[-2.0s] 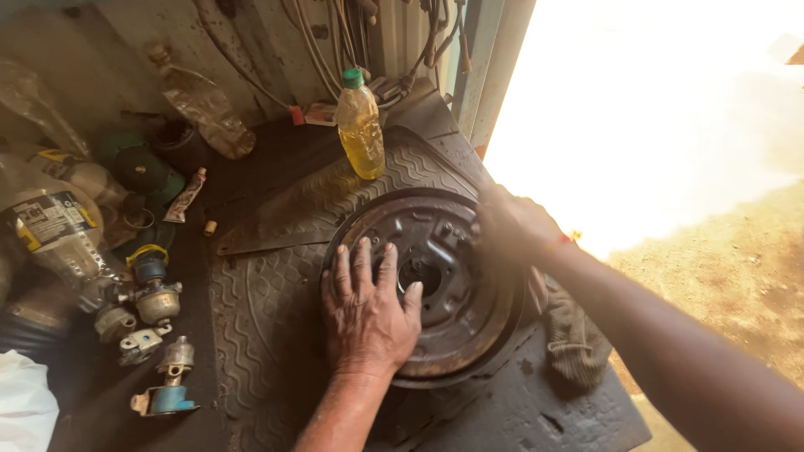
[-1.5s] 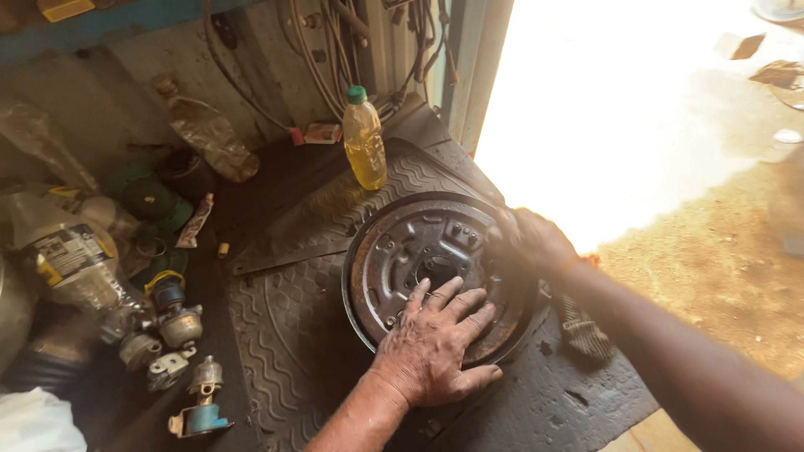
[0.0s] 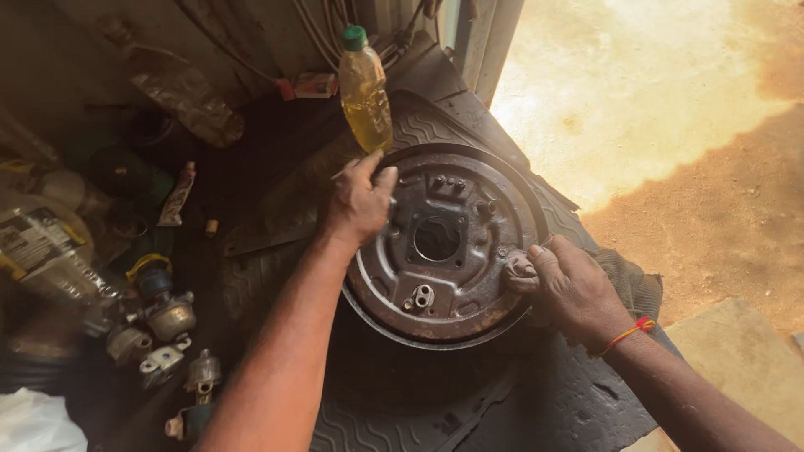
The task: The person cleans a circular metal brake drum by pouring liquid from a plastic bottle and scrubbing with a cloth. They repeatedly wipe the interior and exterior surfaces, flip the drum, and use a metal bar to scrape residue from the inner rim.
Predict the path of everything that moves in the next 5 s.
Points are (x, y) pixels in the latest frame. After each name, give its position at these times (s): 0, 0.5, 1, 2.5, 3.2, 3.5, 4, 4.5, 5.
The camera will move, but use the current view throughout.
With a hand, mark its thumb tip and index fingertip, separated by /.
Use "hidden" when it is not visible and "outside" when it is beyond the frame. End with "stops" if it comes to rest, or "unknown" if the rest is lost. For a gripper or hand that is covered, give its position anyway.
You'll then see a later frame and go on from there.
round metal brake drum: (440, 245) (465, 289) (458, 290) (459, 293) (467, 315) (469, 368) (427, 357) (427, 357) (430, 351)
pinkish-grey cloth: (520, 270) (517, 223) (507, 227) (537, 342) (581, 255) (574, 307) (619, 269) (609, 297) (595, 307)
chrome wrench: hidden hidden hidden hidden (404, 257) (404, 257) (404, 257) (404, 257) (441, 237)
left hand: (394, 166)/(378, 150) (357, 240)/(350, 253) (379, 218)/(379, 219) (369, 223)/(373, 234) (280, 273)/(321, 276) (312, 288)/(346, 273) (264, 317)/(272, 295) (305, 409)/(279, 386) (337, 391)/(304, 376)
right hand: (535, 246)/(536, 270) (505, 214)/(515, 212) (507, 234)/(514, 228) (552, 327)/(546, 338) (582, 297)/(578, 267) (565, 349)/(567, 311) (571, 266)/(557, 252) (644, 272)/(617, 279) (495, 244)/(485, 245)

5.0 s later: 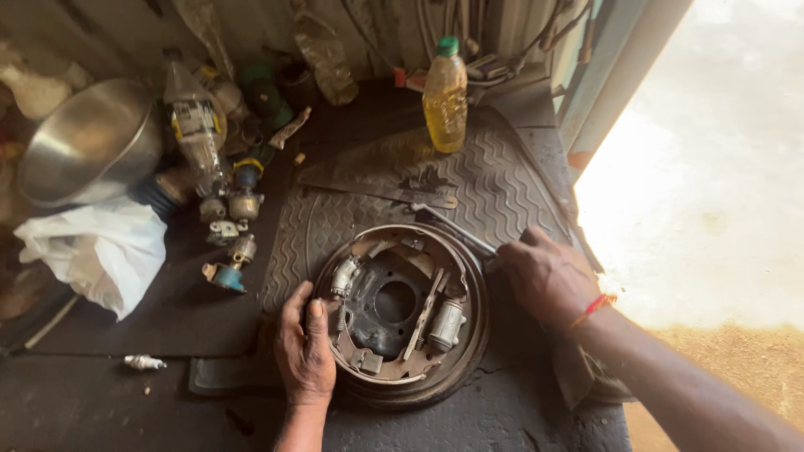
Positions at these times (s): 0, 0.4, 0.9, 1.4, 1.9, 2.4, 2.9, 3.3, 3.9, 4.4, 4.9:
round metal brake drum: (400, 315) (414, 318) (398, 305) (397, 305) (440, 300) (448, 300) (448, 311) (450, 308) (438, 289) (438, 293) (445, 299)
pinkish-grey cloth: (572, 368) (571, 352) (571, 334) (579, 334) (591, 335) (596, 376) (633, 196) (568, 297) (543, 338) (536, 324) (539, 267)
dark ribbed knit rag: (603, 380) (603, 380) (603, 380) (603, 380) (587, 372) (577, 365) (639, 176) (350, 204) stops
chrome wrench: (459, 231) (408, 184) stops
left hand: (314, 301)/(304, 283) (336, 302)/(337, 294) (352, 310)/(330, 266) (372, 399)/(409, 310) (445, 389)/(463, 301) (434, 390)/(460, 316) (472, 343)/(458, 291) (461, 329)/(458, 297) (456, 322)/(457, 291) (459, 326)/(459, 299) (429, 284)/(408, 233)
right hand: (508, 263)/(499, 260) (464, 196)/(455, 183) (560, 367)/(577, 337) (569, 357)/(574, 343) (606, 374)/(618, 362) (617, 392)/(645, 360) (650, 196)/(644, 178) (587, 276)/(562, 262) (547, 344)/(551, 315) (515, 365)/(525, 333) (548, 285)/(527, 262)

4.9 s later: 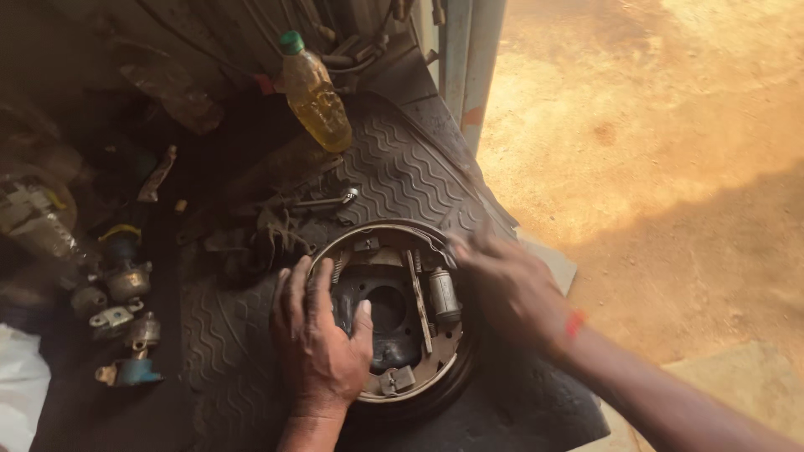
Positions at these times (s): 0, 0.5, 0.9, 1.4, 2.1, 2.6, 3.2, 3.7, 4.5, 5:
round metal brake drum: (389, 316) (407, 324) (403, 324) (393, 329) (366, 338) (350, 340) (353, 341) (354, 327) (383, 315) (320, 285)
pinkish-grey cloth: (467, 249) (432, 233) (477, 265) (477, 288) (375, 324) (400, 334) (406, 302) (579, 376) (518, 369) (526, 382)
left hand: (369, 307)/(328, 265) (352, 313)/(310, 264) (349, 312)/(313, 268) (335, 303)/(308, 273) (308, 320)/(304, 292) (296, 320)/(294, 292) (298, 321)/(295, 291) (289, 292)/(294, 268) (435, 415)/(424, 313) (299, 261)/(356, 253)
right hand: (480, 265)/(454, 249) (430, 236)/(421, 229) (486, 283)/(472, 283) (485, 281)/(479, 272) (372, 344)/(373, 342) (404, 352)/(401, 349) (417, 289)/(413, 291) (634, 365)/(595, 335) (541, 351)/(529, 344) (552, 365)/(538, 357)

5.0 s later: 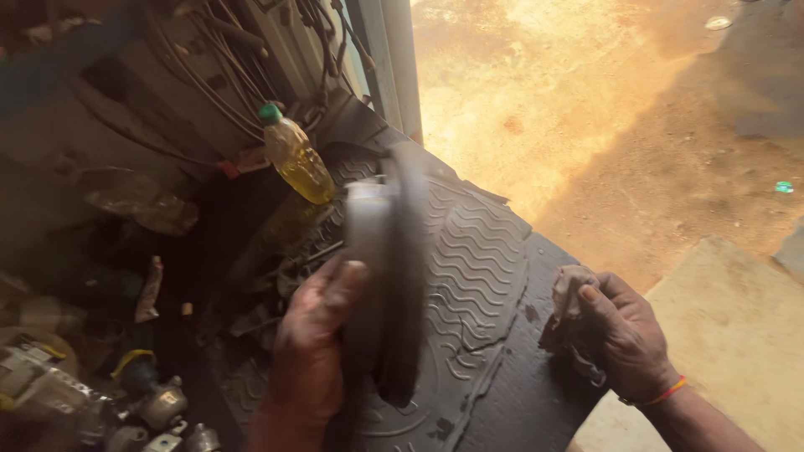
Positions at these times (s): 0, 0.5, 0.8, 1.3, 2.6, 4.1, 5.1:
round metal brake drum: (387, 276) (300, 312) (307, 306) (427, 291) (462, 310) stops
pinkish-grey cloth: (573, 316) (593, 307) (574, 307) (577, 333) (592, 309) (462, 310) (480, 318)
flat metal bar: (264, 275) (264, 275) (264, 275) (264, 275) (264, 275) (276, 251) (381, 176)
left hand: (355, 268)/(392, 252) (202, 345)/(264, 292) (217, 339)/(281, 290) (337, 311)/(387, 273) (299, 334)/(302, 309) (315, 222)/(301, 218) (317, 220)/(302, 210)
right hand: (588, 290)/(571, 291) (609, 297)/(596, 307) (596, 303)/(587, 300) (599, 316)/(572, 308) (612, 289)/(594, 296) (495, 338)/(484, 317) (416, 290)/(404, 268)

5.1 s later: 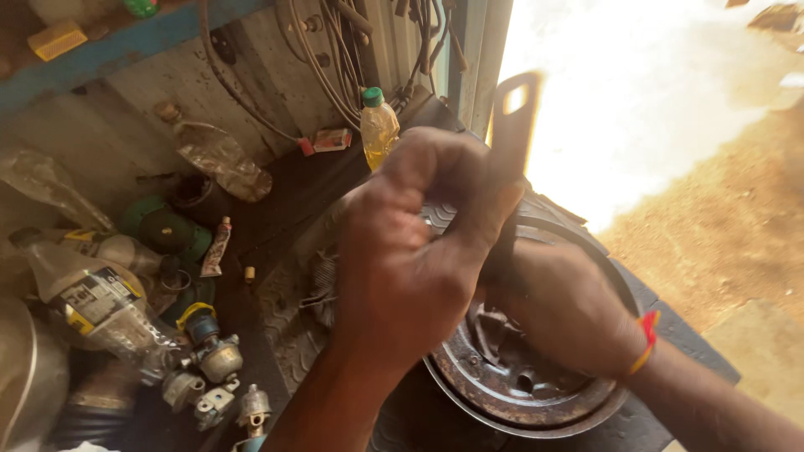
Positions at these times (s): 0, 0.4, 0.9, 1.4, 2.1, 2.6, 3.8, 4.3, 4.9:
round metal brake drum: (534, 326) (514, 328) (516, 331) (521, 332) (523, 333) (532, 316) (526, 323) (505, 313) (510, 301)
flat metal bar: (509, 169) (649, 141) (424, 151) (374, 170) (406, 146) (385, 187) (489, 168) (762, 203) outside
left hand: (493, 192)/(477, 180) (430, 337)/(398, 300) (432, 369)/(397, 322) (430, 369)/(398, 323) (410, 352)/(403, 329) (413, 340)/(404, 320) (411, 340)/(407, 328) (416, 330)/(395, 304) (536, 292)/(544, 291)
right hand: (498, 289)/(487, 266) (591, 211)/(585, 204) (450, 207)/(442, 202) (420, 226)/(418, 221) (393, 231)/(409, 226) (393, 269)/(408, 261) (501, 181)/(512, 192) (659, 260)/(645, 265) (682, 290)/(672, 286)

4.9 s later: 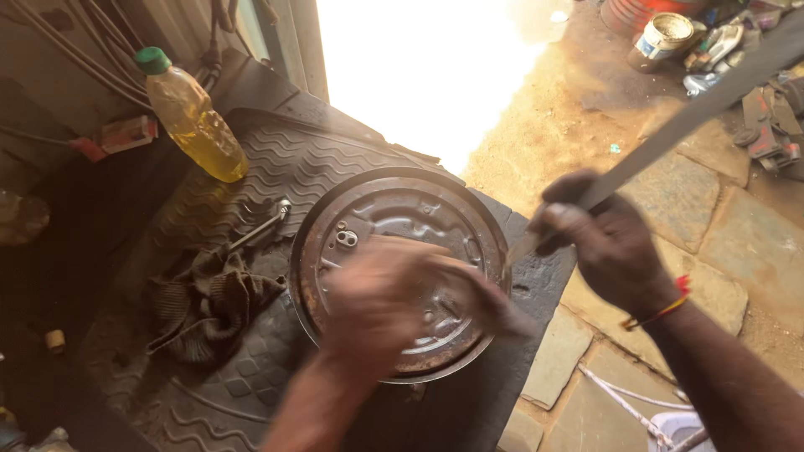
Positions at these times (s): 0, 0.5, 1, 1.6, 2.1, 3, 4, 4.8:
round metal brake drum: (400, 274) (392, 277) (455, 244) (453, 245) (450, 242) (452, 246) (455, 243) (457, 251)
pinkish-grey cloth: (446, 282) (299, 219) (385, 232) (375, 184) (377, 186) (383, 187) stops
flat metal bar: (653, 148) (619, 131) (648, 122) (650, 207) (515, 267) (562, 332) (403, 366) (360, 314)
left hand: (422, 255)/(431, 250) (286, 201)/(295, 185) (375, 235)/(372, 207) (360, 172)/(373, 162) (370, 162)/(386, 155) (362, 162)/(379, 158) (359, 163)/(378, 158) (353, 166)/(373, 161)
right hand: (548, 204)/(539, 203) (533, 223)/(525, 218) (566, 182)/(561, 173) (579, 250)/(574, 247) (503, 257)/(503, 267) (504, 340)/(502, 317) (387, 326)/(364, 293) (365, 307)/(344, 276)

